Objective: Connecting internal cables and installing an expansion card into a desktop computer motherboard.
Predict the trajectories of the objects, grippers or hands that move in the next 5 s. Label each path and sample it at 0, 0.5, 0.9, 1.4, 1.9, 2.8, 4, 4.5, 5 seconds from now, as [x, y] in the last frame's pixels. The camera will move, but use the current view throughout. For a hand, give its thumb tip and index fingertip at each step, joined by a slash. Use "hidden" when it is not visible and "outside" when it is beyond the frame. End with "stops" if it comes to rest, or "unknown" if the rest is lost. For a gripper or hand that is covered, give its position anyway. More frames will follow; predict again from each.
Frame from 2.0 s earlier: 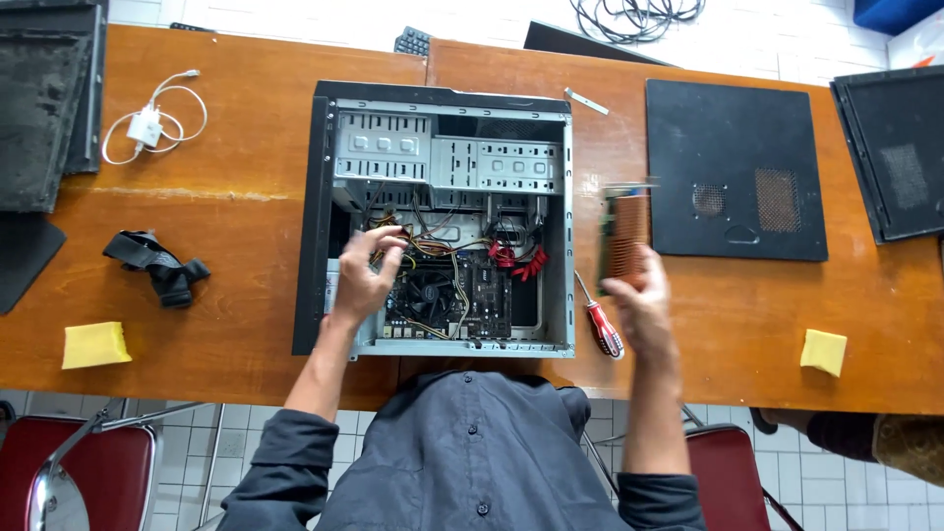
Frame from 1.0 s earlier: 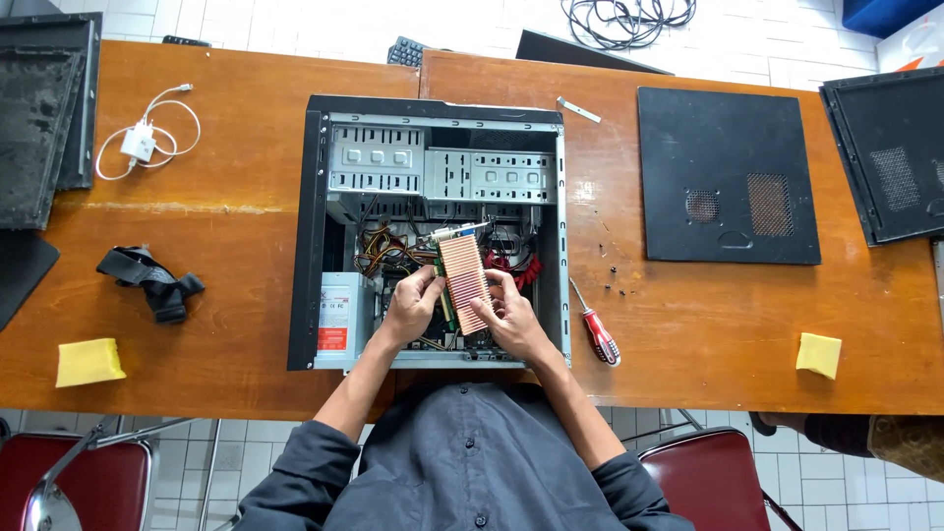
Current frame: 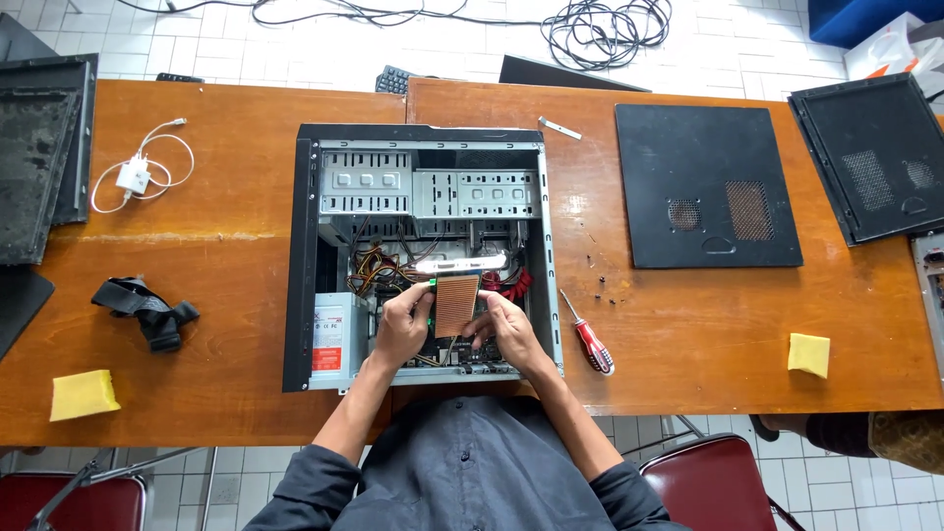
green expansion card with copper heatsink: [456, 301] [483, 314] [488, 308] [497, 287] [492, 289] [486, 291] [478, 316] [475, 323] [472, 323]
left hand: [433, 289]/[446, 289] [446, 299]/[464, 298] [464, 301]/[483, 302] [444, 291]/[445, 262] [446, 340]/[451, 324] [440, 333]/[435, 325] [429, 313]/[433, 306] [431, 317]/[436, 309] [431, 318]/[437, 313]
right hand: [490, 297]/[468, 290] [516, 281]/[474, 287] [493, 302]/[479, 280] [506, 282]/[499, 267] [501, 285]/[499, 273] [500, 284]/[497, 274] [480, 317]/[488, 299] [471, 319]/[484, 303] [466, 316]/[480, 287]

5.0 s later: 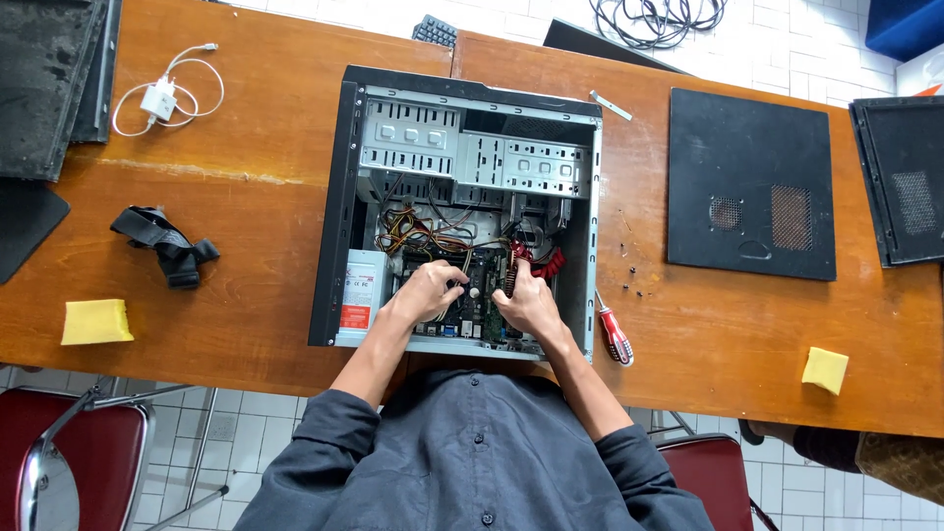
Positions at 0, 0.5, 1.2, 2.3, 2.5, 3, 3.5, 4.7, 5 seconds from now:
left hand: [459, 289]/[466, 284] [459, 290]/[466, 284] [460, 289]/[466, 284] [463, 287]/[471, 282] [463, 288]/[471, 283] [464, 289]/[470, 281] [476, 298]/[482, 271] [476, 292]/[501, 268] [475, 281]/[496, 253]
right hand: [498, 292]/[513, 264] [497, 295]/[513, 273] [495, 295]/[512, 275] [487, 297]/[507, 278] [487, 296]/[508, 279] [487, 295]/[505, 279] [490, 302]/[504, 286] stops

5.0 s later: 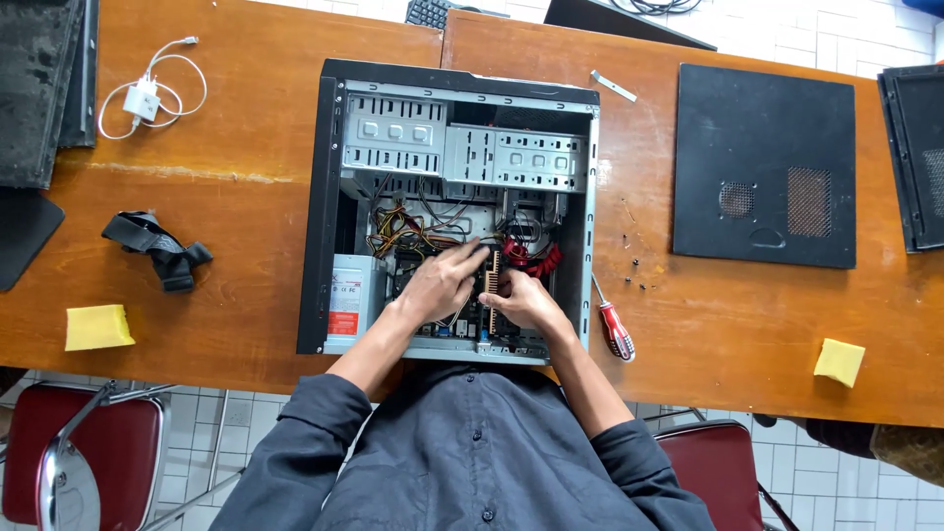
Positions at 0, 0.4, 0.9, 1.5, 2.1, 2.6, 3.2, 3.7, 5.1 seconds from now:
small screw: hidden hidden hidden hidden hidden hidden [647, 262] [489, 303] [483, 316]
left hand: [468, 281]/[489, 252] [470, 281]/[480, 260] [497, 317]/[494, 313] [482, 367]/[487, 348] [487, 371]/[488, 352] [481, 371]/[483, 348] [498, 378]/[490, 348] [485, 304]/[497, 302] [485, 315]/[482, 312]
right hand: [479, 300]/[495, 286] [478, 300]/[495, 285] [495, 303]/[503, 292] [507, 335]/[507, 327] [679, 285]/[679, 281] [626, 285]/[633, 281] [648, 262]/[647, 262] [502, 316]/[494, 306] [482, 327]/[485, 321]

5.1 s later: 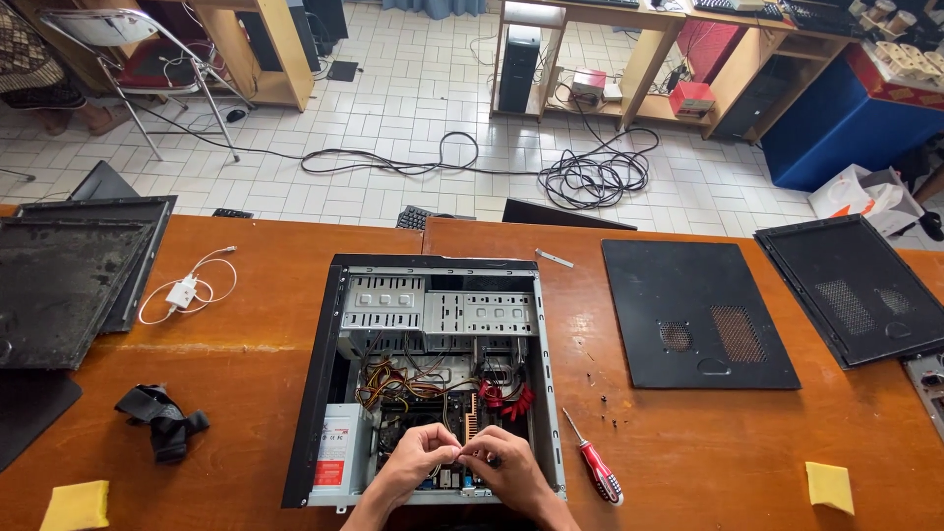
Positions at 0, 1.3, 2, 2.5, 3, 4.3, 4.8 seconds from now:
red and white screwdriver: [596, 466] [598, 430] [516, 447] [517, 450] [505, 449] [516, 447] [504, 441]
small screw: [460, 451] [452, 429] [452, 428] [453, 432] [444, 424] [454, 435] [445, 422]
left hand: [462, 451]/[460, 449] [447, 429]/[450, 424] [448, 430]/[452, 426] [450, 434]/[455, 427] [440, 423]/[442, 414] [453, 430]/[455, 424] [442, 423]/[440, 414]
right hand: [459, 460]/[461, 454] [591, 440]/[594, 413] [521, 463]/[524, 446] [525, 469]/[524, 451] [508, 466]/[512, 447] [525, 463]/[521, 452] [512, 452]/[518, 437]

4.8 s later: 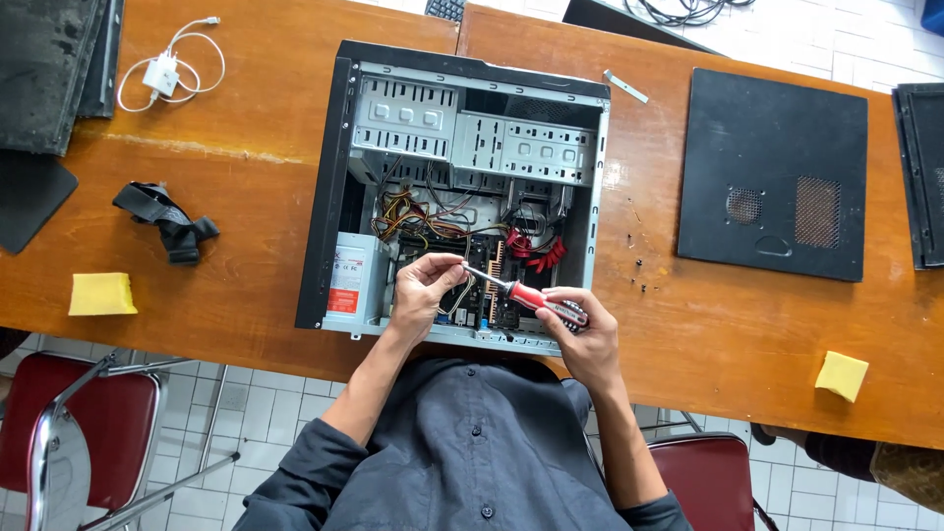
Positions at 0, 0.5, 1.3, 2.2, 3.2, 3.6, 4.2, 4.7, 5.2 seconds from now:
red and white screwdriver: [531, 298] [553, 302] [567, 313] [536, 330] [516, 329] [497, 313] [495, 320] stops
small screw: [466, 265] [479, 277] [494, 299] hidden hidden hidden hidden hidden hidden
left hand: [463, 266]/[461, 257] [480, 279]/[479, 268] [476, 365]/[481, 331] [468, 353]/[477, 338] stops
right hand: [537, 309]/[546, 295] [566, 308]/[578, 294] [580, 321]/[598, 304] [538, 339]/[547, 317] [510, 343]/[522, 319] [497, 337]/[485, 317] [498, 324]/[505, 310] [478, 352]/[490, 309] [485, 364]/[489, 306]

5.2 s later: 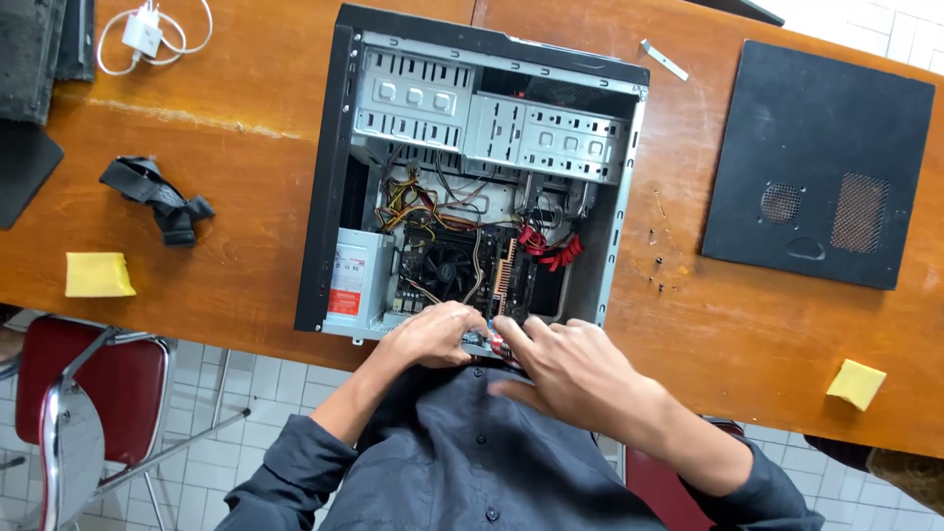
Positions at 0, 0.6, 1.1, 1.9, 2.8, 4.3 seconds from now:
red and white screwdriver: [500, 344] hidden hidden [494, 349] [488, 365] [492, 350]
left hand: [468, 358]/[485, 338] [471, 352]/[484, 338] [483, 362]/[480, 342] [482, 361]/[464, 344] [484, 370]/[497, 339] [479, 359]/[484, 338]
right hand: [495, 390]/[501, 327] [503, 389]/[485, 363] [503, 400]/[478, 344] [470, 353]/[515, 335] [470, 382]/[466, 332] [504, 362]/[510, 351]

